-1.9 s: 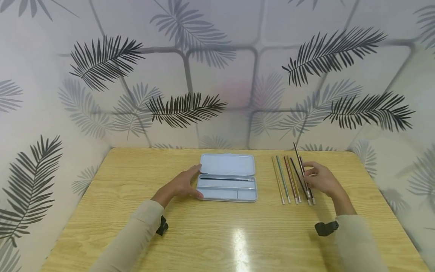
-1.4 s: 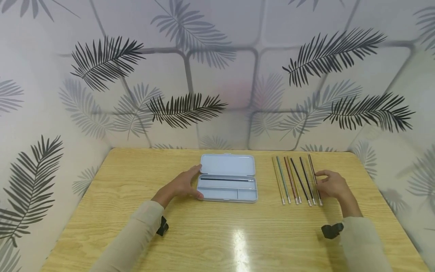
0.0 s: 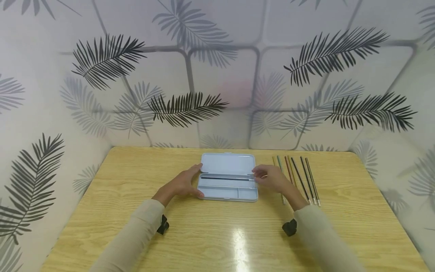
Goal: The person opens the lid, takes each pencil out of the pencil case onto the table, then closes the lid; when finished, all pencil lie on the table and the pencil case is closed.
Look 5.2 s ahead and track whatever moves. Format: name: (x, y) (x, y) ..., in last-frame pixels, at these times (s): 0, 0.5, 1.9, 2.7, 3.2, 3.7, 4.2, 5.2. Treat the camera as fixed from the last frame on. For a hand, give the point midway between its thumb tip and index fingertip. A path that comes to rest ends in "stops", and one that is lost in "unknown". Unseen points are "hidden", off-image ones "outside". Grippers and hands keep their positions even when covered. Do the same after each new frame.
tan pencil: hidden hidden (254, 163) (314, 176) (320, 180) stops
right hand: (253, 173) (238, 180) (259, 168) (307, 172) (314, 179) (312, 177) (271, 165) (237, 179)

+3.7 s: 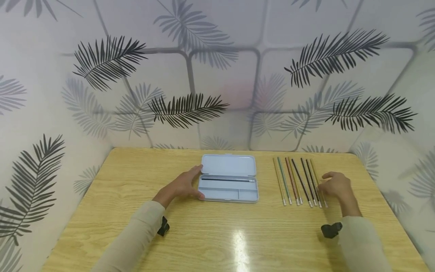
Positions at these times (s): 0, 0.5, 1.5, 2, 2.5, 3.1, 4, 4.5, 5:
black pencil: (228, 180) (228, 180) (228, 185) (228, 183) (234, 168) (280, 165) (323, 178) (324, 182) (324, 182)
right hand: (313, 178) (271, 166) (238, 180) (236, 179) (244, 171) (278, 165) (317, 178) (319, 182) unknown

